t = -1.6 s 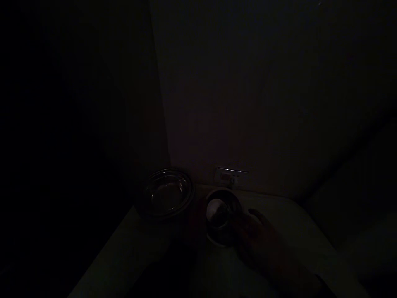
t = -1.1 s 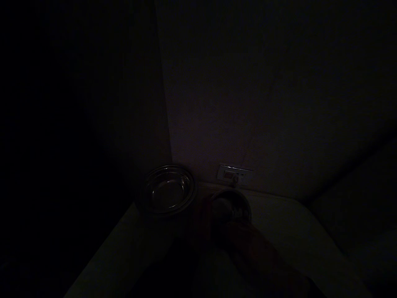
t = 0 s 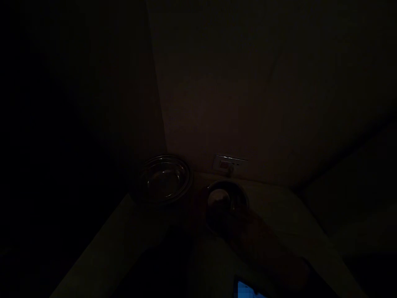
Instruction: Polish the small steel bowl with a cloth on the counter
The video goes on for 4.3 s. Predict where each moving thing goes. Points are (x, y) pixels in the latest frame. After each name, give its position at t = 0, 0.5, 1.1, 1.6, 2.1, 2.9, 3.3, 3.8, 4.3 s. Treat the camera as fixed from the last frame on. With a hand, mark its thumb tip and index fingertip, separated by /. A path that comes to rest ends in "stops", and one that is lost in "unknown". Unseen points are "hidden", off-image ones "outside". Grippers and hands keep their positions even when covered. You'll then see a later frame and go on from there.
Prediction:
dark polishing cloth: (218, 214) (219, 217) (222, 222) (224, 221) (224, 223) (217, 217) (215, 215) (217, 214) (220, 213)
left hand: (204, 191)/(211, 190) (206, 186)/(215, 190) (206, 188)/(214, 193) (207, 188)/(215, 197) unknown
right hand: (224, 232)/(214, 219) (224, 234)/(214, 219) (224, 238)/(216, 225) (224, 240)/(215, 224) (225, 240)/(218, 227) (218, 231)/(210, 212) (217, 224)/(211, 206) (220, 222)/(214, 204) (223, 219)/(217, 201)

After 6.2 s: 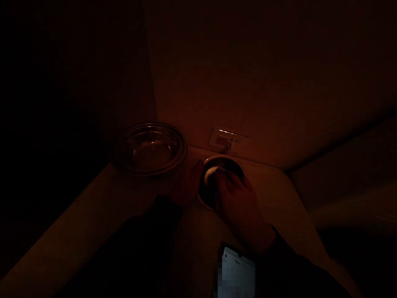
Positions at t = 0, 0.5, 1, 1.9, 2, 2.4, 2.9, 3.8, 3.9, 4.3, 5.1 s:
right hand: (218, 189)/(215, 174) (219, 192)/(215, 177) (217, 191)/(212, 174) (213, 196)/(208, 182) (211, 199)/(206, 185) (210, 200)/(203, 187) (210, 201)/(203, 188) (215, 201)/(206, 184) (214, 200)/(206, 183) (216, 196)/(208, 181) (218, 197)/(209, 181)

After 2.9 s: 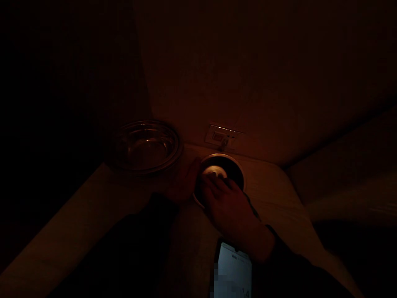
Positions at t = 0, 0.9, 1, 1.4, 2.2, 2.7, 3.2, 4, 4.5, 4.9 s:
dark polishing cloth: (204, 187) (206, 184) (205, 184) (208, 183) (211, 183) (211, 183) (206, 191) (214, 195) (234, 195) (245, 189)
right hand: (207, 198)/(200, 186) (212, 198)/(203, 182) (211, 197)/(202, 180) (213, 193)/(205, 178) (215, 194)/(206, 178) (215, 196)/(204, 181) (211, 201)/(196, 188) (223, 209)/(207, 193) (238, 183)/(234, 169) (251, 194)/(252, 172)

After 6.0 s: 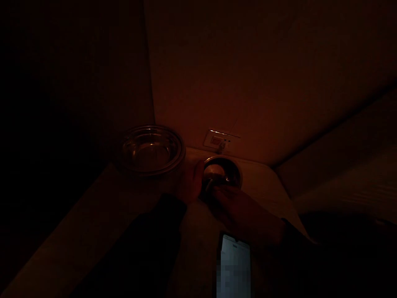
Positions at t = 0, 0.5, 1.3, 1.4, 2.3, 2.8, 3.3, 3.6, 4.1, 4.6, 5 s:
small steel bowl: (221, 180) (219, 181) (220, 182) (220, 181) (219, 177) (217, 175) (217, 173) (216, 174) (216, 177) (216, 175) (221, 178)
dark polishing cloth: (213, 192) (221, 193) (215, 195) (208, 190) (207, 179) (211, 175) (209, 174) (206, 174) (206, 184) (205, 184) (214, 191)
left hand: (201, 160)/(207, 171) (202, 160)/(207, 173) (203, 161)/(208, 174) (201, 160)/(207, 171) (200, 161)/(206, 171) (196, 166)/(199, 166) (198, 163)/(202, 167) (195, 162)/(200, 167) (193, 162)/(198, 162) (197, 163)/(204, 157) (202, 164)/(209, 159)
right hand: (216, 207)/(208, 197) (228, 209)/(217, 201) (214, 211)/(208, 199) (208, 204)/(199, 185) (205, 191)/(201, 170) (211, 183)/(210, 175) (210, 182)/(207, 166) (207, 186)/(198, 172) (205, 197)/(199, 189) (202, 193)/(198, 180) (219, 205)/(207, 198)

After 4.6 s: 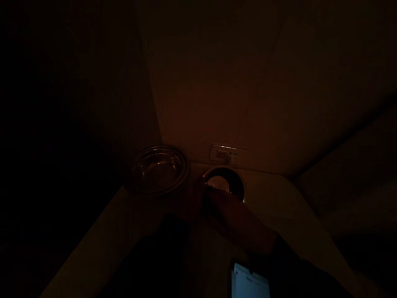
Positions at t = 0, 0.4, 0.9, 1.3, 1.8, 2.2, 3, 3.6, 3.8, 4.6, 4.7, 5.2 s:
small steel bowl: (223, 191) (227, 196) (226, 194) (229, 196) (230, 196) (230, 198) (227, 198) (229, 196) stops
dark polishing cloth: (210, 202) (221, 210) (218, 207) (222, 211) (220, 212) (226, 212) (223, 212) (219, 210) (215, 209) stops
left hand: (201, 180)/(209, 172) (205, 181)/(214, 175) (204, 178)/(213, 183) (207, 178)/(214, 184) (207, 177)/(216, 182) (208, 177)/(216, 182) (207, 179)/(218, 188) (207, 178)/(216, 186) (206, 177)/(215, 189) (205, 177)/(213, 189) (205, 178)/(213, 186) (205, 176)/(211, 190)
right hand: (207, 213)/(203, 198) (227, 226)/(214, 217) (220, 223)/(210, 219) (219, 226)/(210, 222) (219, 230)/(211, 222) (227, 232)/(219, 227) (228, 231)/(215, 223) (216, 221)/(208, 217) (213, 219)/(207, 215) (215, 224)/(208, 217) (213, 224)/(207, 216) (216, 224)/(210, 220)

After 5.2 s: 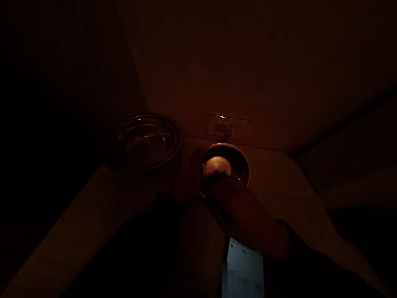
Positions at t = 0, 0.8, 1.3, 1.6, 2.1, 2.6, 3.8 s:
dark polishing cloth: (213, 184) (217, 187) (222, 183) (212, 183) (215, 185) (212, 185) (221, 185)
right hand: (212, 202)/(205, 197) (219, 206)/(208, 197) (225, 201)/(215, 200) (210, 199)/(197, 193) (215, 198)/(207, 197) (210, 196)/(202, 191) (224, 202)/(214, 198)

